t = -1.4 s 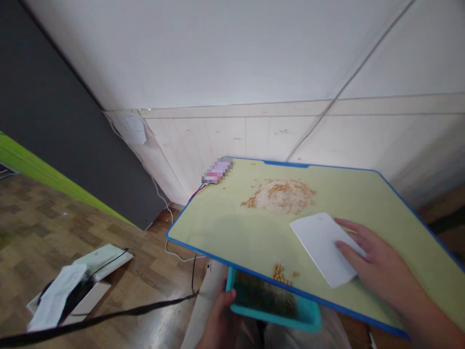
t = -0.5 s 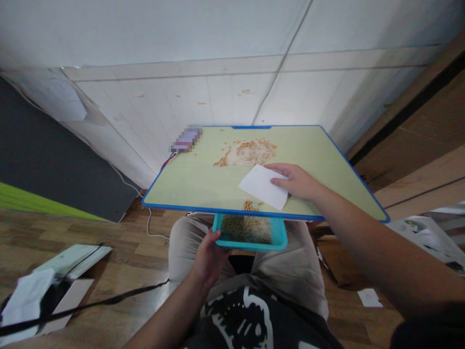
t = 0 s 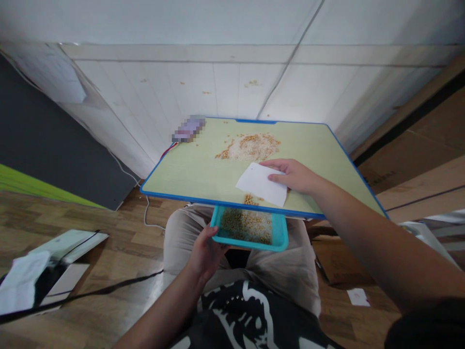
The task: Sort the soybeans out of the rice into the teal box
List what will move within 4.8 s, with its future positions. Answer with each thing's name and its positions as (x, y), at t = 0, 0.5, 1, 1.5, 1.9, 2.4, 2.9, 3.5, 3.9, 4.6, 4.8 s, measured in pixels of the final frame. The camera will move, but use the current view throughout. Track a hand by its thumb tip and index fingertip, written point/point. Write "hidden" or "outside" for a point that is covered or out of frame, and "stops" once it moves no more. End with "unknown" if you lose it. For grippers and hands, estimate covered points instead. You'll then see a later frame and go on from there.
teal plastic box: (249, 228) (249, 227) (248, 228) (248, 228) (243, 228) (230, 226) (211, 223) (209, 221) (214, 222) (231, 231) (241, 235)
white plastic card: (262, 184) (261, 190) (262, 191) (261, 196) (261, 194) (266, 184) (237, 180) (224, 185) (224, 187) (259, 193) (289, 191)
left hand: (220, 227)/(225, 219) (221, 226)/(226, 219) (220, 226)/(224, 219) (220, 226)/(224, 218) (216, 227)/(218, 220) (204, 230)/(208, 223) (183, 227)/(190, 219) (179, 226)/(187, 216) (183, 227)/(189, 217) (202, 235)/(207, 220) (212, 238)/(218, 226)
right hand: (266, 180)/(256, 167) (264, 185)/(253, 172) (265, 187)/(253, 174) (264, 190)/(251, 177) (267, 194)/(252, 179) (272, 180)/(267, 163) (243, 173)/(235, 160) (227, 177)/(215, 166) (227, 179)/(213, 169) (264, 190)/(269, 189) (295, 190)/(300, 187)

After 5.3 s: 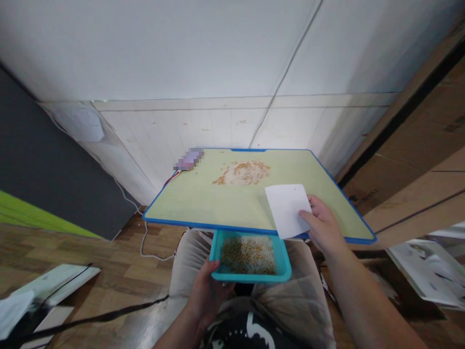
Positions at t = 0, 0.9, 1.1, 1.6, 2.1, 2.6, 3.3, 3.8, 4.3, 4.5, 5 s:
teal plastic box: (250, 256) (238, 254) (237, 254) (236, 256) (234, 257) (234, 257) stops
white plastic card: (289, 209) (281, 210) (280, 212) (258, 181) (230, 174) (229, 174) (227, 174) (227, 172) (224, 170) (224, 169) (220, 172)
left hand: (220, 260)/(223, 250) (210, 258)/(211, 252) (209, 260)/(210, 251) (208, 263)/(210, 251) (204, 264)/(207, 246) stops
right hand: (295, 211)/(295, 202) (285, 210)/(289, 190) (285, 210)/(288, 190) (263, 180)/(260, 158) (232, 171)/(226, 155) (230, 171)/(224, 160) (229, 171)/(220, 160) (228, 170)/(219, 157) (226, 167)/(215, 155) (226, 167)/(215, 155) (224, 170)/(215, 164)

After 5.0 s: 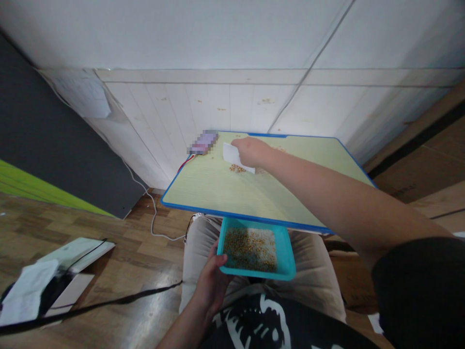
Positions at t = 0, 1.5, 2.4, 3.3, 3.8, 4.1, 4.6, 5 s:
teal plastic box: (256, 249) (256, 249) (236, 244) (241, 246) (241, 246) (242, 246) (242, 247) (234, 249)
white plastic card: (238, 157) (236, 166) (237, 175) (249, 190) (251, 190) (248, 187) (194, 172) (178, 186)
small cluster of soybeans: (237, 169) (236, 177) (237, 184) (248, 198) stops
left hand: (227, 254)/(227, 234) (226, 255)/(227, 237) (210, 253)/(209, 245) (212, 255)/(212, 247) (213, 255)/(212, 248) (213, 255)/(213, 247) (212, 257)/(213, 250) (202, 260)/(206, 249)
right hand: (243, 156)/(233, 148) (244, 165)/(233, 164) (250, 172)/(239, 173) (264, 186)/(257, 191) (264, 185)/(258, 191) (262, 182)/(257, 189) (207, 162)/(198, 169) (188, 174)/(181, 181)

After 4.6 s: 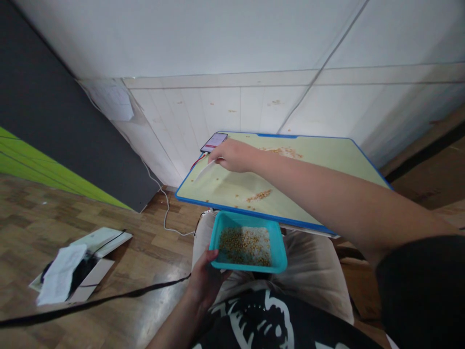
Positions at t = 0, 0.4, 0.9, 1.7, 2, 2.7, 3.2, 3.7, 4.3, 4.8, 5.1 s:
teal plastic box: (248, 242) (241, 244) (243, 242) (249, 245) (251, 245) (258, 247) (263, 247) stops
white plastic card: (206, 170) (190, 183) (215, 188) (246, 193) (258, 194) (277, 196) (269, 180) (273, 174) (273, 176) (274, 180) (275, 182)
small cluster of soybeans: (259, 196) (259, 196) (259, 196) (261, 194) (263, 195) (269, 197) (273, 199) stops
left hand: (220, 249)/(220, 243) (211, 252)/(214, 243) (214, 251)/(217, 240) (222, 251)/(221, 245) (224, 250)/(223, 245) (229, 250)/(230, 243) (234, 249)/(235, 243) (235, 249)/(236, 242) (236, 250)/(238, 241) (237, 250)/(240, 237) (238, 250)/(239, 235)
right hand: (217, 161)/(209, 167) (200, 172)/(193, 178) (225, 177)/(217, 184) (257, 183)/(246, 189) (269, 184)/(257, 191) (288, 185)/(275, 193) (285, 172)/(274, 177) (288, 177)/(278, 176) (287, 180)/(278, 176) (288, 183)/(280, 181) (290, 185)/(281, 183)

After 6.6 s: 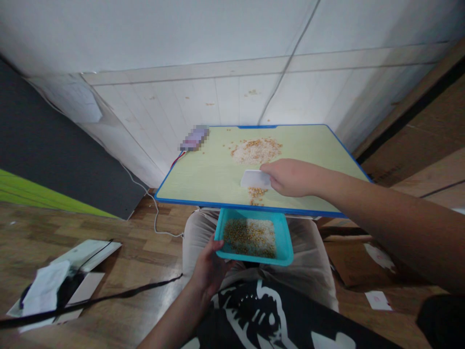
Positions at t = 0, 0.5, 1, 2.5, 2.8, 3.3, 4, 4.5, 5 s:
white plastic card: (256, 178) (257, 181) (256, 185) (256, 195) (256, 196) (257, 191) (268, 182) (255, 188) (255, 194)
small cluster of soybeans: (257, 195) (258, 198) (257, 200) (259, 205) (260, 205) (263, 207) (264, 207) (265, 207) hidden
right hand: (271, 180)/(266, 181) (271, 182)/(267, 183) (271, 186)/(266, 187) (271, 194)/(266, 195) (271, 194)/(267, 197) (272, 190)/(267, 193) (276, 180)/(267, 181) (264, 185)/(257, 188) (264, 191)/(258, 193)

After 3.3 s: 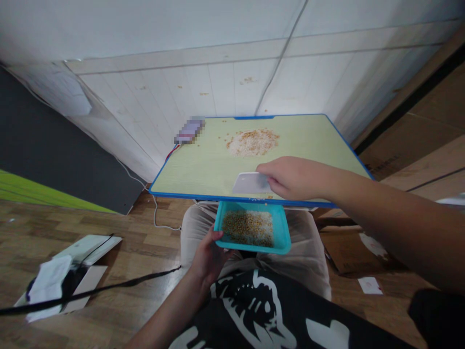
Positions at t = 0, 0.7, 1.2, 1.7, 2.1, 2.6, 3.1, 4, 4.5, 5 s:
white plastic card: (252, 183) (264, 174) (251, 181) (251, 186) (260, 167) (297, 171) (322, 152) (230, 107) (224, 118) (218, 129)
right hand: (267, 182)/(263, 185) (272, 171)/(263, 173) (260, 178)/(253, 181) (260, 183)/(254, 185) (270, 170)/(260, 169) (302, 175)/(294, 171) (321, 159)/(323, 151) (239, 109)/(235, 105) (231, 121)/(226, 117) (229, 132)/(222, 132)

